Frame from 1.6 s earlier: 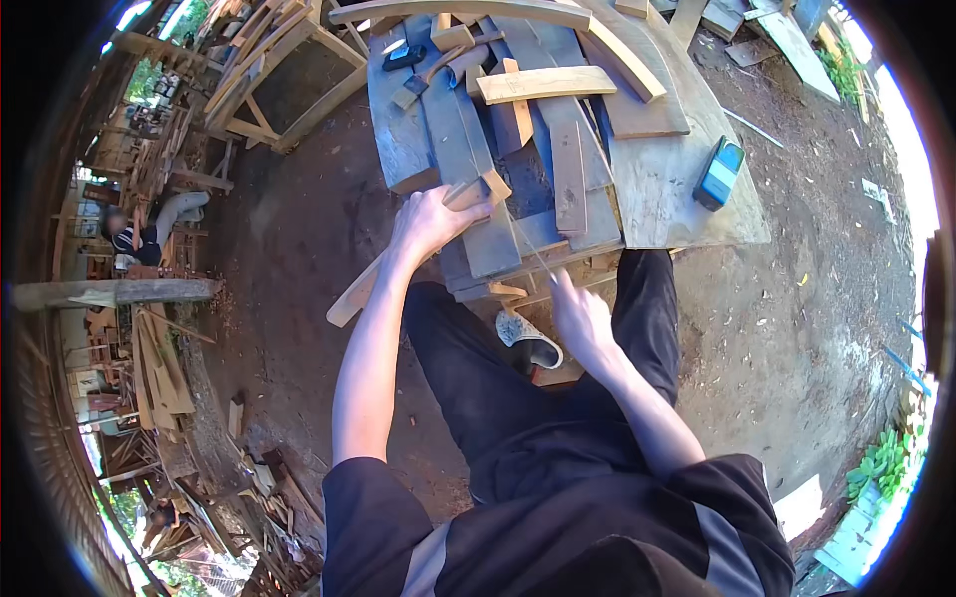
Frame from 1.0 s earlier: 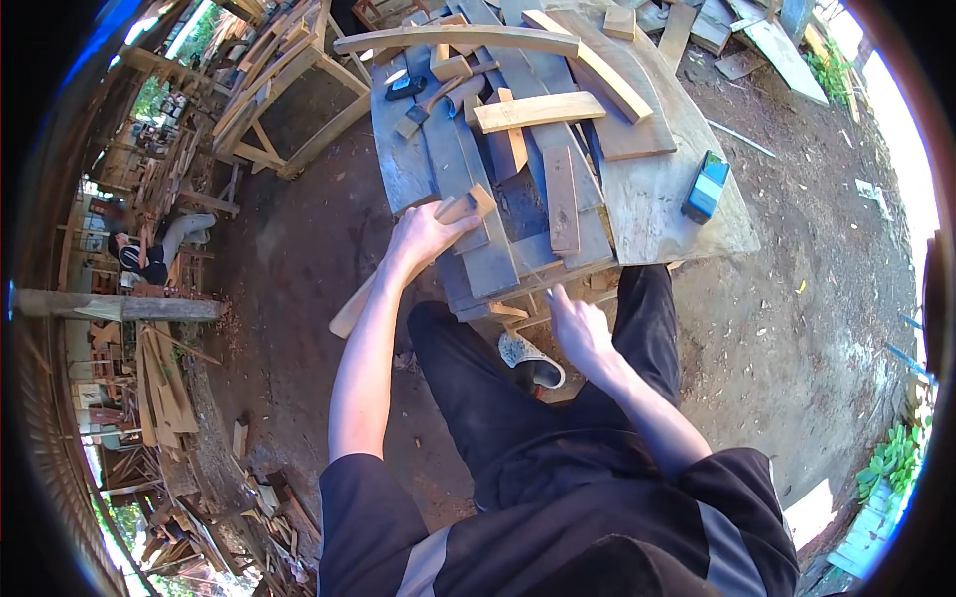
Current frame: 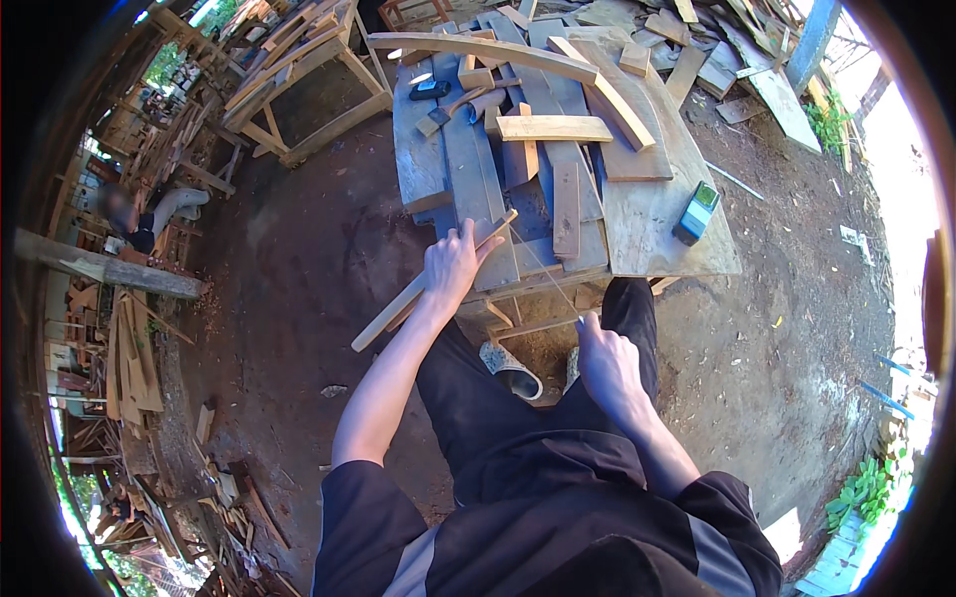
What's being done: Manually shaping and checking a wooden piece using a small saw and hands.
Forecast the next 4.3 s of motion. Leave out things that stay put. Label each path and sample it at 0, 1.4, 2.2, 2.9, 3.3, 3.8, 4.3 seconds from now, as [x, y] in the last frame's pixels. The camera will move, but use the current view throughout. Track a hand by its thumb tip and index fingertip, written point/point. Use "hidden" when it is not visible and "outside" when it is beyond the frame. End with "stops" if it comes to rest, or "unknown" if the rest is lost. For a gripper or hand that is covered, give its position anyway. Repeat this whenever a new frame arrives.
small hacksaw blade with blue handle: [556, 284] [510, 222] [530, 278] [499, 225] [538, 280] stops
pale curved wooden bar: [424, 279] [410, 252] [410, 258] [411, 258] [415, 257] [414, 253] [409, 252]
flat reddish-brown wooden slat: [451, 273] [434, 250] [432, 254] [433, 256] [437, 253] [437, 247] [432, 247]
left hand: [502, 239]/[466, 228] [492, 231]/[469, 219] [488, 233]/[459, 219] [489, 230]/[460, 217] [491, 231]/[460, 218] [488, 225]/[461, 219] [483, 222]/[462, 216]
right hand: [579, 330]/[588, 332] [521, 251]/[527, 250] [543, 311]/[550, 312] [509, 245]/[519, 253] [549, 309]/[558, 313] [550, 316]/[560, 319] [542, 317]/[552, 318]

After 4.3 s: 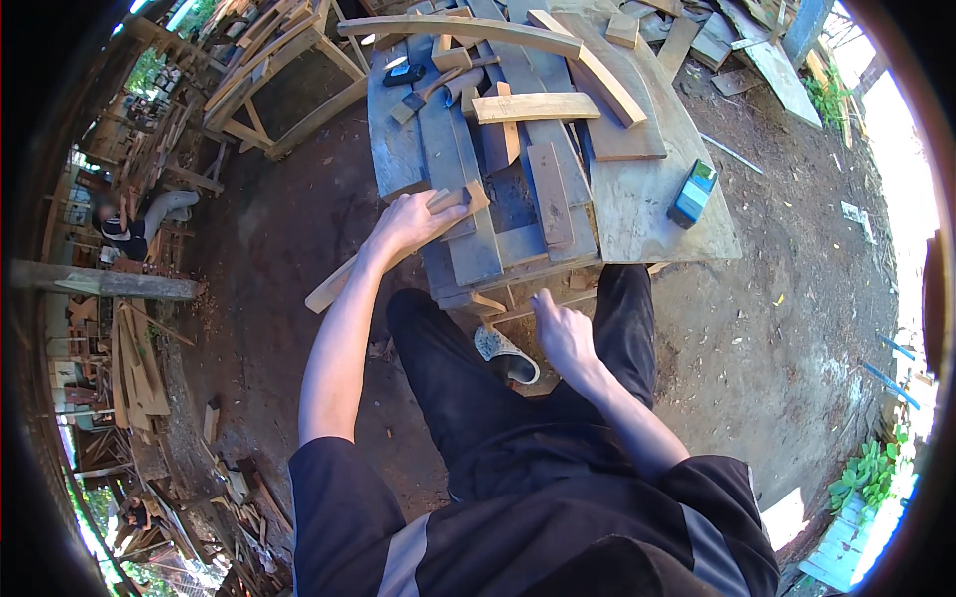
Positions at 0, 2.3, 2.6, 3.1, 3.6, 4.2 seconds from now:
small hacksaw blade with blue handle: [521, 269] [474, 171] [512, 226] [514, 235] [494, 194] [546, 283]
left hand: [466, 208]/[445, 202] [486, 214]/[458, 205] [481, 214]/[445, 204] [481, 216]/[445, 205] [487, 212]/[450, 204] [479, 226]/[450, 208]
right hand: [533, 304]/[544, 305] [500, 210]/[506, 207] [537, 272]/[545, 271] [538, 285]/[546, 279] [514, 228]/[523, 229] [571, 320]/[581, 323]

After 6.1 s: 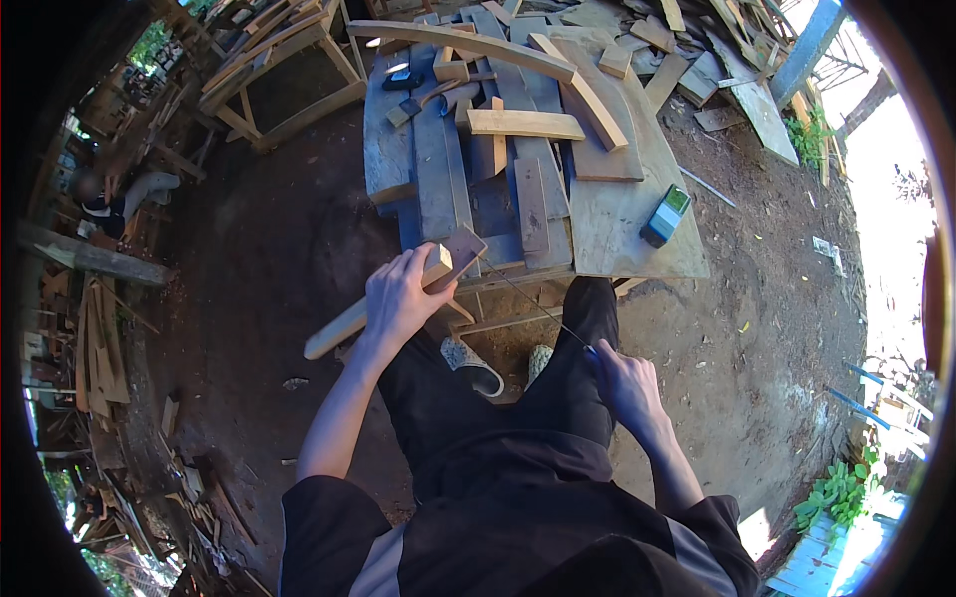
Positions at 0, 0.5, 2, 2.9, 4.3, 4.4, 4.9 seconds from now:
small hacksaw blade with blue handle: [553, 316] [565, 228] [580, 226] [522, 213] [486, 245] stops
pale curved wooden bar: [376, 304] [388, 231] [398, 149] stops
flat reddish-brown wooden slat: [415, 291] [411, 282] [517, 276] [407, 234] [418, 292] stops
left hand: [453, 285]/[432, 251] [443, 225]/[405, 215] [471, 165]/[453, 126] [446, 211]/[458, 193] [476, 282]/[464, 248] [475, 282]/[463, 248] [475, 267]/[456, 261]
right hand: [594, 358]/[603, 360] [562, 318]/[567, 323] [524, 311]/[535, 290] [526, 276]/[517, 274] [512, 302]/[517, 297] [512, 302]/[517, 297] [513, 294]/[517, 291]

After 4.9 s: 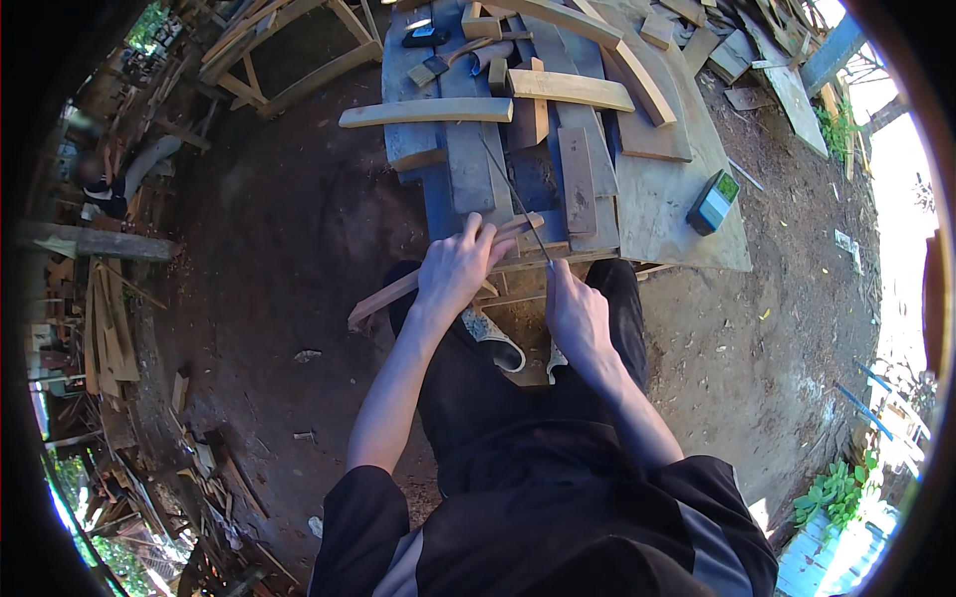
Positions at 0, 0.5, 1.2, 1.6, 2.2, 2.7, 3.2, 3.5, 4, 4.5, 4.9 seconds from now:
small hacksaw blade with blue handle: [526, 213] [524, 211] [525, 255] [503, 203] [529, 262] [483, 189] [523, 250] [486, 199] [533, 266] [503, 223] [518, 234]
flat reddish-brown wooden slat: [444, 269] [444, 264] [422, 264] stops
left hand: [510, 244]/[488, 236] [517, 237]/[497, 226] [487, 217]/[473, 216] [494, 219]/[480, 216] [487, 211]/[469, 212] [490, 212]/[473, 211] [491, 221]/[475, 221] [488, 219]/[473, 220] [485, 213]/[467, 215] [489, 212]/[470, 211] [494, 215]/[476, 216]
right hand: [551, 276]/[555, 272] [553, 274]/[558, 268] [546, 296]/[549, 292] [521, 252]/[523, 244] [553, 310]/[558, 306] [510, 230]/[513, 224] [545, 292]/[547, 283] [509, 241]/[511, 231] [558, 320]/[563, 305] [525, 261]/[528, 255] [540, 278]/[545, 271]

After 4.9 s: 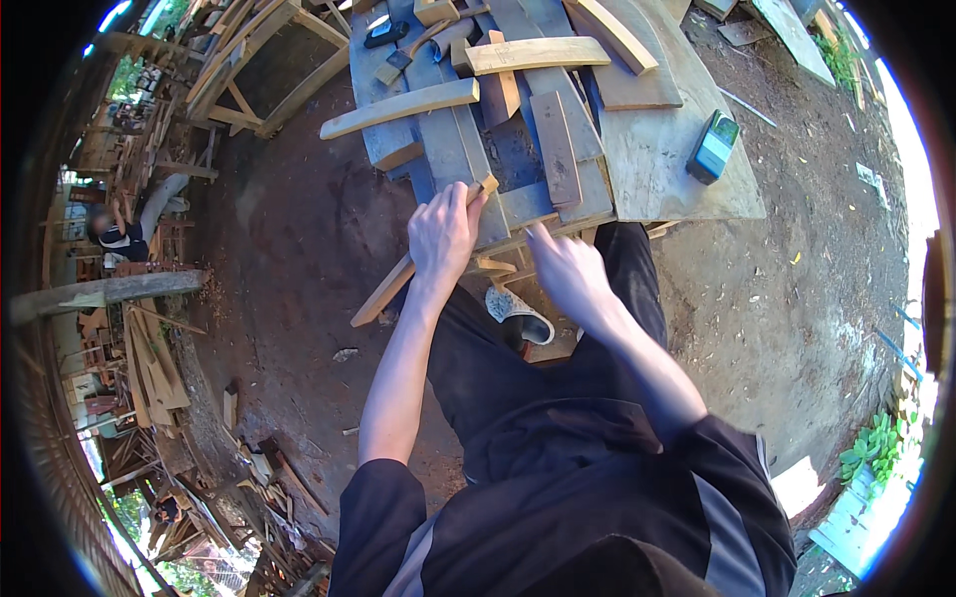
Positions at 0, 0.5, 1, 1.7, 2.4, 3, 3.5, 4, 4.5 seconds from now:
small hacksaw blade with blue handle: [511, 210] [485, 185] [546, 251] [543, 245] [550, 222] [545, 221] [542, 237] [552, 274] [545, 251]
flat reddish-brown wooden slat: [424, 251] [426, 252] [426, 250] [423, 245] [426, 242] [432, 236] [404, 241] [399, 254] [397, 264]
left hand: [483, 197]/[465, 200] [479, 197]/[461, 200] [483, 195]/[462, 199] [481, 190]/[460, 194] [478, 185]/[451, 189] [474, 206]/[435, 201] [452, 209]/[419, 200] [429, 218]/[422, 205] [456, 233]/[436, 188]
right hand: [541, 251]/[545, 244] [511, 222]/[513, 213] [581, 297]/[586, 294] [576, 292]/[582, 288] [576, 266]/[584, 264] [577, 260]/[578, 247] [564, 262]/[569, 256] [578, 304]/[585, 299] [602, 307]/[608, 307]

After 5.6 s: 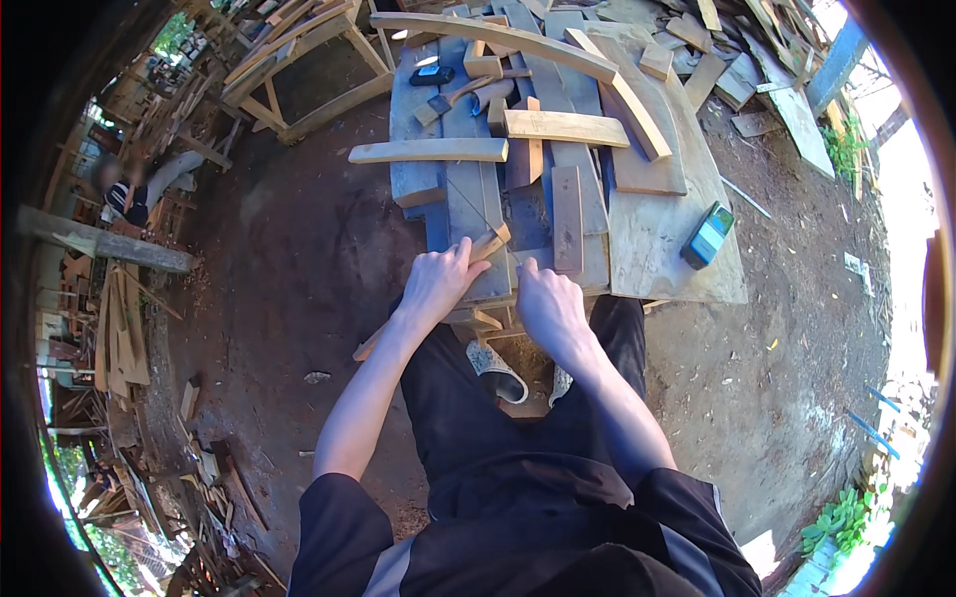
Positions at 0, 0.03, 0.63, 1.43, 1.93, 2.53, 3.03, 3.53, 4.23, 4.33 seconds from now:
small hacksaw blade with blue handle: [496, 231] [494, 231] [492, 229] [498, 229] [513, 243] [485, 209] [501, 232] [526, 270] [501, 235] [516, 255]
right hand: [529, 288]/[532, 280] [527, 286]/[531, 279] [512, 266]/[520, 272] [517, 265]/[525, 269] [543, 296]/[550, 296] [513, 257]/[517, 248] [530, 280]/[538, 283] [559, 321]/[569, 325] [529, 280]/[536, 281] [546, 305]/[554, 308]

